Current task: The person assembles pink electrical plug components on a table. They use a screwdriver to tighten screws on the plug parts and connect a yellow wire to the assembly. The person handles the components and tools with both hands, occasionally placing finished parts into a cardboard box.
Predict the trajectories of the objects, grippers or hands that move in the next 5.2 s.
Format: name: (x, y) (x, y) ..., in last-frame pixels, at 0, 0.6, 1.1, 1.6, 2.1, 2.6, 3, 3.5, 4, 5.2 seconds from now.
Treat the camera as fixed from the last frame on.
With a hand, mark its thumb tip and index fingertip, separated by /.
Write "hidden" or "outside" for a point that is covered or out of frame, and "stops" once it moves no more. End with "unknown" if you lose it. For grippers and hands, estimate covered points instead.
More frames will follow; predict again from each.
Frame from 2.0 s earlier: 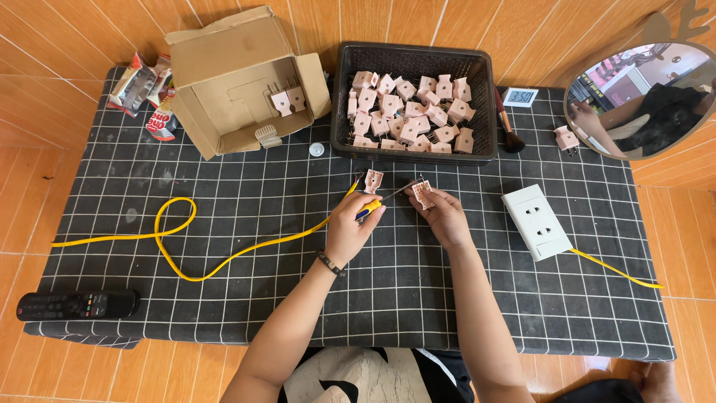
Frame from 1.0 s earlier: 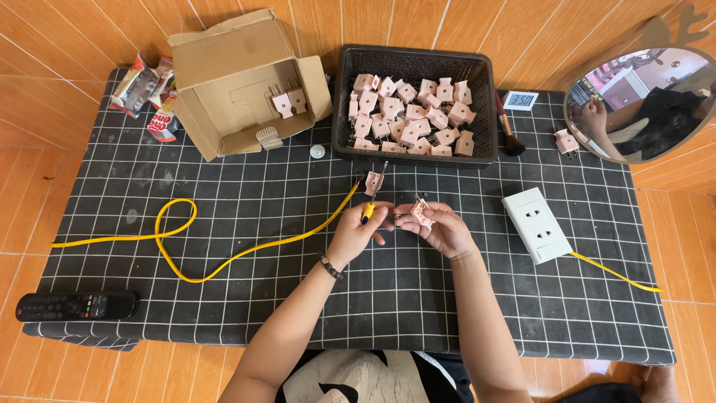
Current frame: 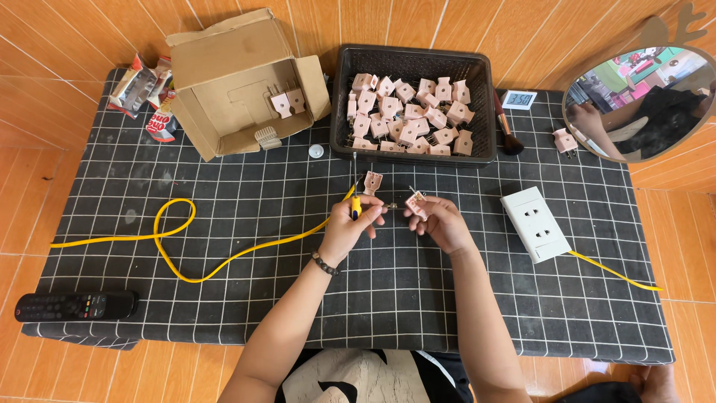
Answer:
yellow and blue screwdriver: (356, 204) (375, 217) (377, 221) (371, 214) (382, 208) (379, 208) (376, 207) (364, 197) (310, 192) (311, 198)
pink plug body with metal prongs: (416, 205) (403, 218) (400, 218) (404, 213) (428, 192) (426, 193) (424, 194) (429, 192) (435, 190) (424, 193)
left hand: (380, 209)/(380, 204) (380, 213)/(389, 210) (378, 218)/(389, 216) (380, 211)/(385, 196) (382, 214)/(382, 201) (381, 212)/(380, 203) (379, 209)/(381, 203) (363, 200)/(366, 194) (312, 197)/(312, 186) (375, 209)/(375, 206)
right hand: (419, 202)/(406, 203) (405, 213)/(393, 215) (396, 223)/(390, 220) (400, 214)/(394, 214) (422, 190)/(419, 185) (420, 193)/(421, 189) (419, 197)/(421, 191) (423, 194)/(423, 190) (431, 188)/(428, 187) (420, 193)/(415, 192)

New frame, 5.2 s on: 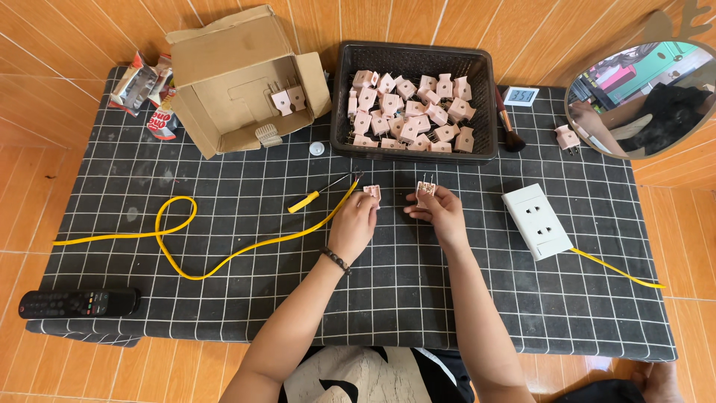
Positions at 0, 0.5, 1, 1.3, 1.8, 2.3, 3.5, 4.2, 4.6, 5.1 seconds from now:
pink plug body with metal prongs: (425, 191) (421, 195) (419, 200) (418, 202) (419, 198) (406, 201) (436, 186) (430, 188) stops
pink plug cover half: (373, 194) (377, 199) (392, 202) (387, 202) (392, 200) (398, 209) (436, 186) (430, 188) stops
left hand: (376, 207)/(377, 205) (387, 210)/(381, 193) (396, 215)/(391, 191) (390, 217)/(387, 185) (389, 218)/(388, 188) (391, 221)/(397, 195) (398, 228)/(400, 201) (398, 219)/(395, 209) (391, 220)/(400, 213) (384, 215)/(393, 209)
right hand: (421, 191)/(416, 190) (417, 192)/(411, 191) (418, 198)/(407, 195) (415, 199)/(405, 194) (417, 196)/(409, 193) (412, 196)/(400, 201) (430, 184)/(427, 184) (425, 186)/(422, 188) stops

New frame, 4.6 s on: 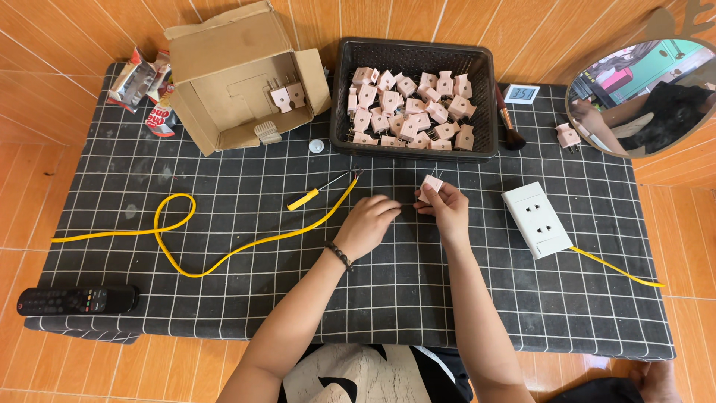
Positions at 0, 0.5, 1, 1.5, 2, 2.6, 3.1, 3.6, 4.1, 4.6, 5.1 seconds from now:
pink plug body with metal prongs: (431, 186) (429, 187) (406, 196) (394, 202) (387, 202) (384, 204) (389, 208) (394, 214) (392, 213) (394, 204) (432, 184)
pink plug cover half: (431, 186) (429, 187) (406, 196) (394, 202) (387, 202) (384, 204) (389, 208) (394, 214) (392, 213) (394, 204) (432, 184)
left hand: (391, 217)/(400, 210) (385, 212)/(393, 206) (385, 203)/(387, 199) (389, 206)/(391, 202) (385, 200)/(378, 178) (387, 200)/(378, 179) (392, 206)/(384, 183) (396, 210)/(393, 187) (394, 207)/(391, 184) (392, 203)/(389, 183) (309, 200)/(315, 177)
right hand: (425, 184)/(422, 186) (423, 185)/(421, 186) (396, 203)/(397, 192) (385, 217)/(387, 197) (390, 211)/(395, 187) (425, 191)/(429, 189) (402, 199)/(399, 201) (399, 202)/(392, 206) (398, 205)/(390, 207) (386, 213)/(387, 200) (423, 187)/(424, 182)

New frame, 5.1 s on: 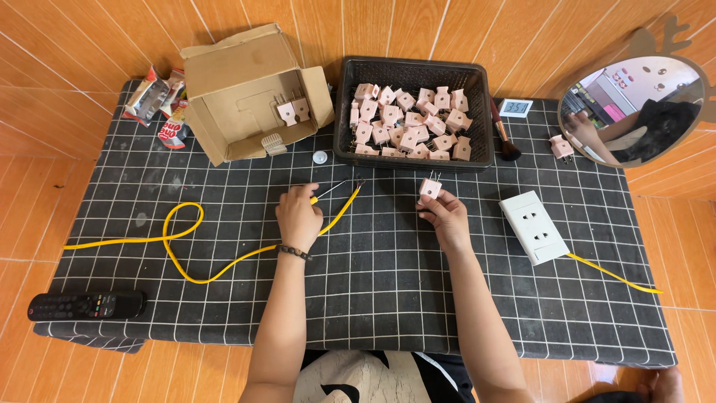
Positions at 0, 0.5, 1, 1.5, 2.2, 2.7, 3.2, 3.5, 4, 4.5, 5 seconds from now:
yellow and blue screwdriver: (314, 199) (344, 206) (378, 212) (380, 214) (380, 213) (380, 212) (386, 215) (383, 213) stops
left hand: (312, 206)/(317, 185) (344, 197)/(343, 189) (378, 217)/(380, 206) (379, 218)/(378, 208) (381, 216)/(380, 208) (381, 215)/(380, 202) (388, 220)/(386, 206) (384, 218)/(381, 209) stops
right hand: (421, 193)/(422, 189) (421, 194)/(423, 189) (419, 196)/(426, 192) (416, 198)/(427, 193) (416, 200)/(430, 195) (415, 202)/(429, 199) (422, 197)/(435, 195) (422, 193)/(429, 191) (422, 195)/(425, 190) stops

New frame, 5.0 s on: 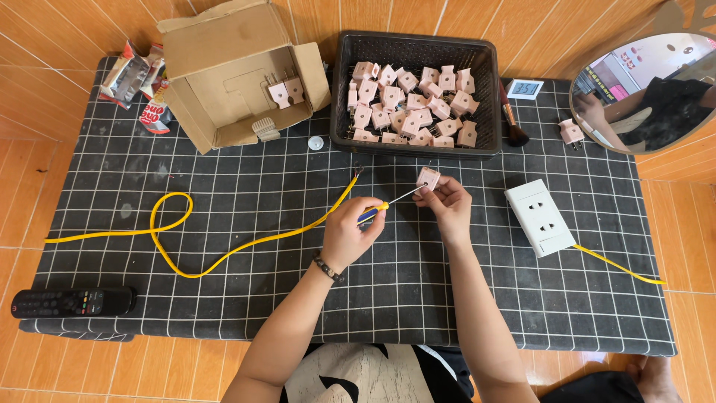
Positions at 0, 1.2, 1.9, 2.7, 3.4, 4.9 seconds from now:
left hand: (385, 210)/(382, 204) (378, 205)/(376, 201) (385, 210)/(383, 203) (378, 200)/(375, 196) (377, 202)/(377, 193) (373, 203)/(375, 185)

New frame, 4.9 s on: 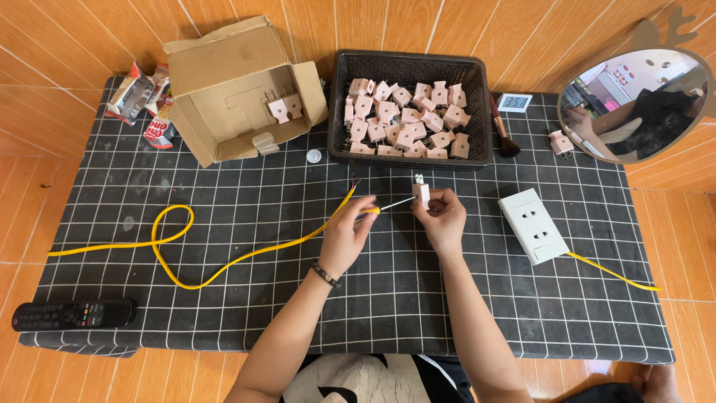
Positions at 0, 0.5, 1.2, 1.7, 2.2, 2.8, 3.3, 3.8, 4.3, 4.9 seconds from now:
yellow and blue screwdriver: (375, 210) (374, 209) (376, 211) (380, 217) (381, 218) (391, 221) (388, 230) (395, 215) (385, 221) (374, 229)
pink plug body with metal prongs: (421, 194) (422, 193) (421, 194) (426, 193) (426, 197) (423, 199) (418, 201) (427, 193) (386, 217) (269, 116)
pink plug cover half: (420, 194) (420, 193) (420, 194) (423, 193) (425, 197) (421, 199) (417, 201) (426, 193) (386, 217) (269, 116)
left hand: (370, 212)/(372, 195) (370, 212)/(370, 193) (371, 213)/(373, 194) (376, 218)/(378, 204) (379, 224)/(386, 211) (386, 227)/(395, 219) (390, 233)/(401, 224) (389, 225)/(397, 210) (387, 221)/(385, 205) (276, 104)/(268, 93)
right hand: (415, 203)/(425, 196) (414, 203)/(425, 197) (415, 202)/(426, 195) (418, 202)/(430, 196) (419, 205)/(431, 196) (418, 208)/(426, 197) (414, 209)/(420, 196) (425, 203)/(434, 191) (383, 228)/(385, 212) (388, 217)/(386, 213)

